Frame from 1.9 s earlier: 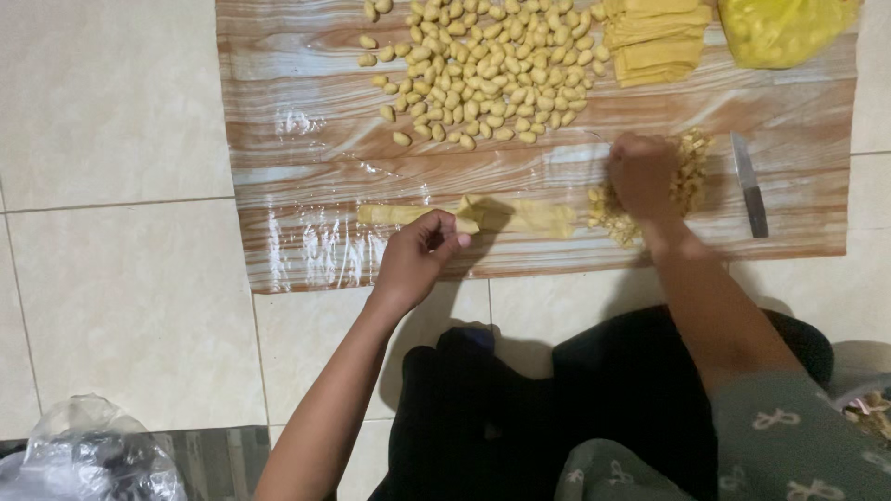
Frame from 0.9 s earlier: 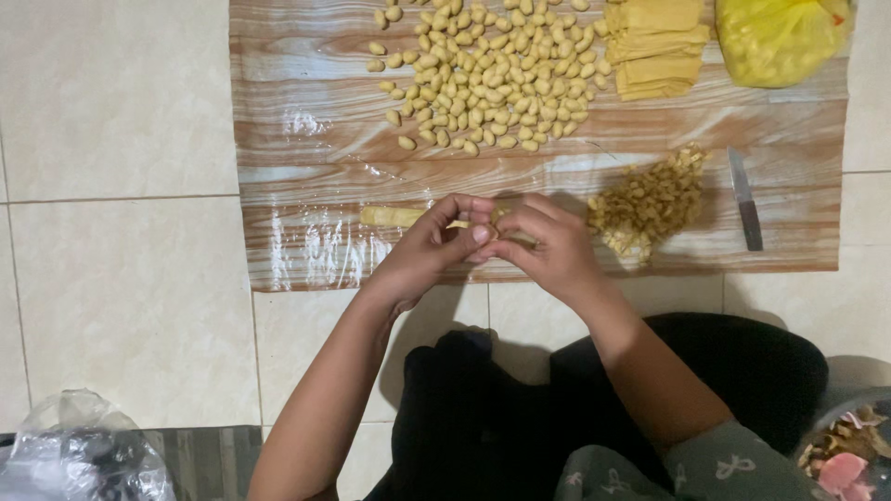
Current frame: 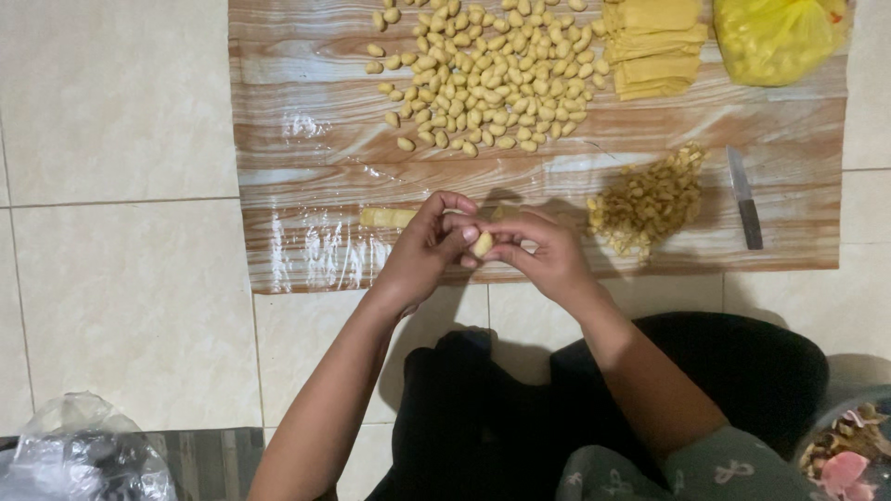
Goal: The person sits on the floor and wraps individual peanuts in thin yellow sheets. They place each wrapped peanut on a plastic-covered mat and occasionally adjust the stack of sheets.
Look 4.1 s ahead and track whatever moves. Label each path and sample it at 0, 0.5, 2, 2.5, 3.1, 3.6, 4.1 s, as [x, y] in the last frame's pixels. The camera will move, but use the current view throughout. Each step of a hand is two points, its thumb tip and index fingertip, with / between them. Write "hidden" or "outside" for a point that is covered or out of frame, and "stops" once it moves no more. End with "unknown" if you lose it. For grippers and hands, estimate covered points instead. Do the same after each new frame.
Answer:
thin yellow dough strip: [483, 242] [490, 247] [514, 222] [500, 242] [502, 238] [495, 243] [484, 230]
dough-wrapped peanut: hidden hidden [514, 222] [499, 242] [502, 238] [495, 243] hidden
left hand: [483, 234]/[477, 211] [493, 242]/[489, 241] [524, 236]/[518, 217] [503, 237]/[496, 222] [497, 233]/[491, 200] [500, 239]/[500, 239] [497, 236]/[499, 205]
right hand: [488, 256]/[483, 228] [497, 258]/[499, 249] [515, 231]/[527, 198] [508, 252]/[509, 225] [508, 248]/[505, 220] [507, 254]/[508, 244] [508, 242]/[505, 224]

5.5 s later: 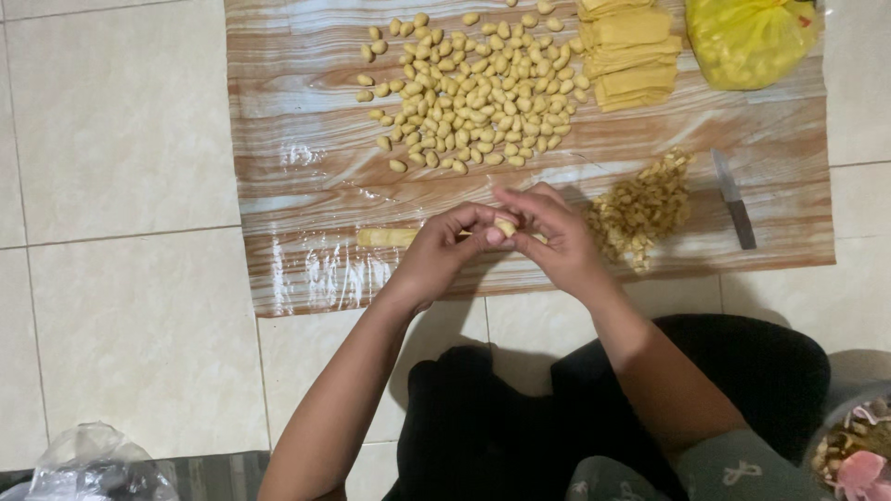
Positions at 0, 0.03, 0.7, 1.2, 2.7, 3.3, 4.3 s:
thin yellow dough strip: [505, 227] [506, 231] [512, 241] [507, 242] [473, 233] [500, 250] [515, 261]
dough-wrapped peanut: hidden hidden hidden hidden hidden [553, 253] [515, 261]
left hand: [503, 232]/[508, 218] [502, 229]/[510, 219] [507, 248]/[513, 227] [495, 234]/[490, 207] [477, 232]/[466, 237] [507, 270]/[503, 245] [512, 266]/[513, 244]
right hand: [501, 240]/[501, 205] [500, 242]/[499, 211] [516, 246]/[516, 228] [505, 256]/[509, 228] [583, 257]/[577, 240] [556, 260]/[558, 247] [512, 284]/[516, 258]

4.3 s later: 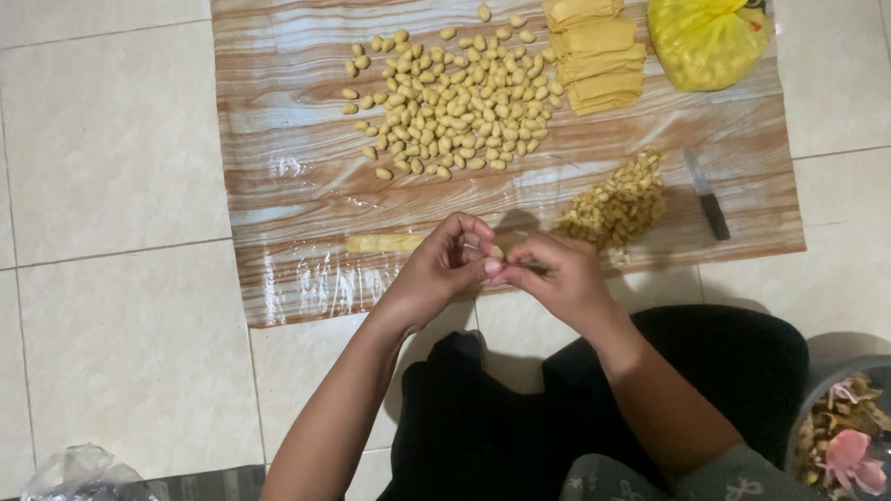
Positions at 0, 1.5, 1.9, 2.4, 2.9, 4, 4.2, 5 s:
thin yellow dough strip: [496, 253] [491, 261] [484, 237] [463, 243] [471, 237] [497, 238] [493, 240] [492, 247]
left hand: [493, 258]/[494, 238] [492, 256]/[489, 254] [461, 189]/[461, 153] [471, 246]/[452, 249] [477, 250]/[468, 236] [491, 237]/[491, 233] [489, 232]/[489, 224] [486, 240]/[479, 210]
right hand: [494, 276]/[497, 250] [498, 270]/[498, 258] [499, 257]/[501, 252] [573, 218]/[572, 212] [557, 218]/[549, 211] [489, 250]/[491, 210] [483, 256]/[492, 236] [498, 259]/[490, 228]

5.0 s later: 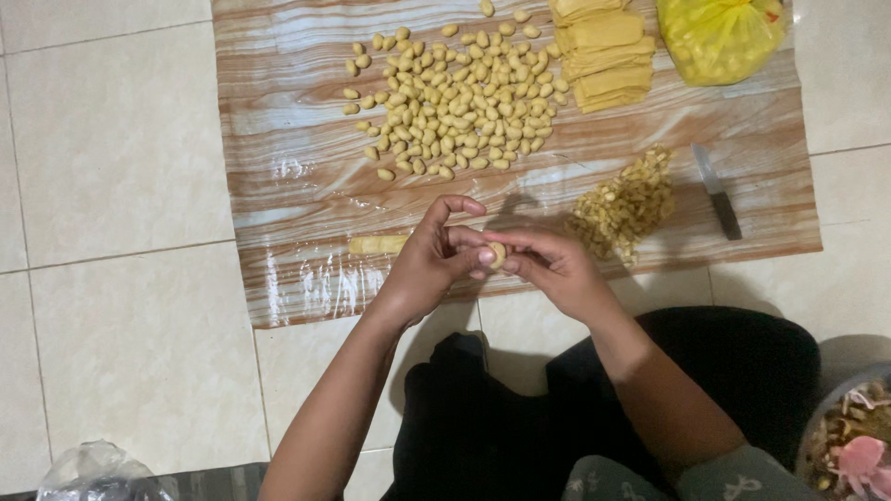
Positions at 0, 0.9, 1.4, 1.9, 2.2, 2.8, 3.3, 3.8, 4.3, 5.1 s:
thin yellow dough strip: hidden hidden hidden hidden [447, 249] [447, 249] [397, 248] [414, 240] [417, 252] [434, 246]
left hand: [491, 249]/[484, 217] [500, 245]/[505, 224] [501, 247]/[508, 238] [491, 264]/[513, 261] [420, 271]/[435, 259] [346, 274]/[352, 268] [359, 257]/[351, 252] [401, 253]/[399, 241] [413, 262]/[402, 248] [339, 243]/[336, 238]
right hand: [504, 266]/[496, 235] [523, 245]/[526, 237] [510, 261]/[514, 250] [499, 265]/[496, 249] [565, 147]/[562, 151] [485, 203]/[487, 202] [409, 232]/[409, 228] [416, 249]/[423, 249] [427, 263]/[425, 262] [532, 247]/[520, 242]

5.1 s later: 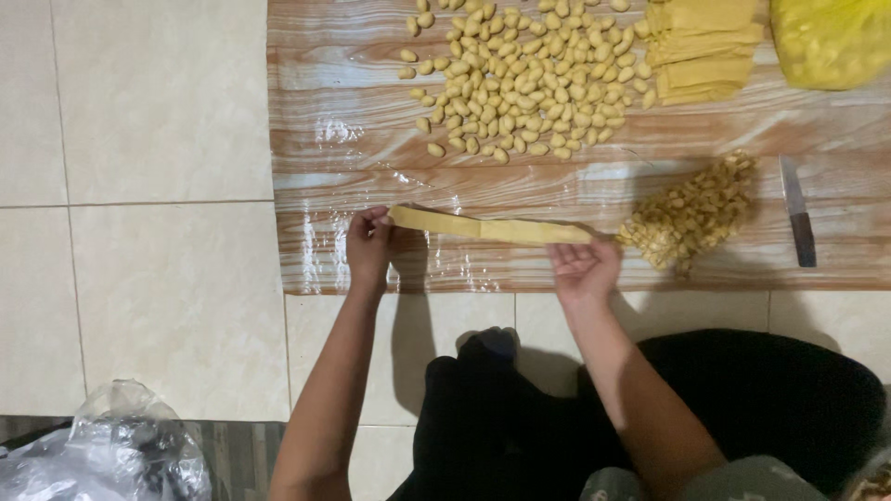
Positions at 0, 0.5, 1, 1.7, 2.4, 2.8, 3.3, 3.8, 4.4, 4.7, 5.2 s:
thin yellow dough strip: [484, 228] [470, 233] [483, 296] [620, 293] [626, 291] [610, 305] [623, 279] [620, 289] [623, 261] [596, 272] [573, 237]
dough-wrapped peanut: hidden hidden hidden hidden [628, 292] [608, 307] [623, 278] [621, 290] hidden hidden hidden
left hand: [385, 214]/[382, 208] [378, 232]/[394, 226] [119, 329]/[143, 279] [649, 321]/[639, 304] [632, 311]/[643, 280] [616, 287]/[612, 255] [640, 310]/[647, 260] [620, 283]/[613, 251] [660, 234]/[701, 198] [603, 291]/[587, 287] [560, 231]/[563, 226]
right hand: [592, 241]/[579, 233] [518, 300]/[520, 275] [627, 263]/[628, 245] [634, 262]/[641, 247] [627, 298]/[657, 252] [620, 318]/[626, 271] [634, 301]/[639, 256] [629, 300]/[633, 270] [638, 268]/[644, 261] [657, 264]/[657, 240] [638, 241]/[634, 226]

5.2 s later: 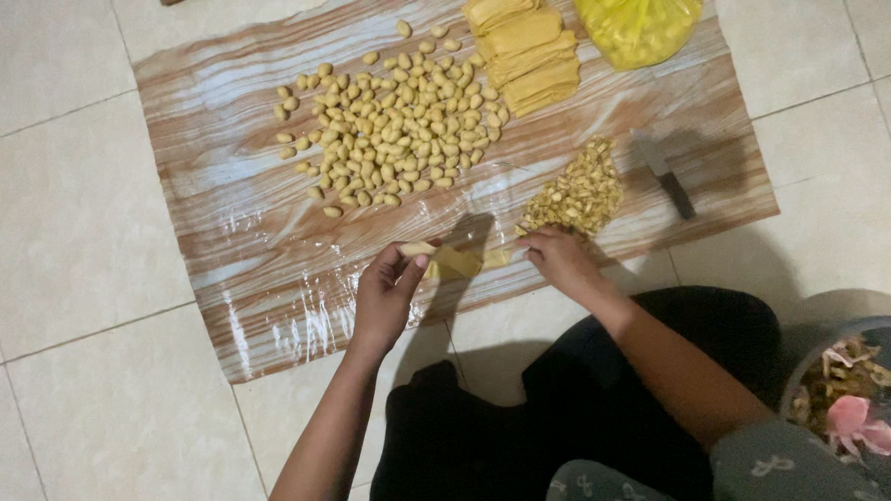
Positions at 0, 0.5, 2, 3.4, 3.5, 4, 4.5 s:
thin yellow dough strip: [440, 259] [460, 272] [451, 283] [454, 258] [453, 260] [451, 268] [463, 297]
left hand: [426, 257]/[432, 252] [473, 288]/[465, 270] [446, 281]/[438, 245] [449, 252]/[452, 252] [445, 251]/[454, 257] [466, 287]/[460, 271] [477, 357]/[473, 326]
right hand: [528, 251]/[520, 239] [480, 265]/[479, 261] [461, 298]/[446, 266] [574, 259]/[567, 250] [567, 258]/[559, 252] [534, 274]/[544, 270] [468, 227]/[467, 221]

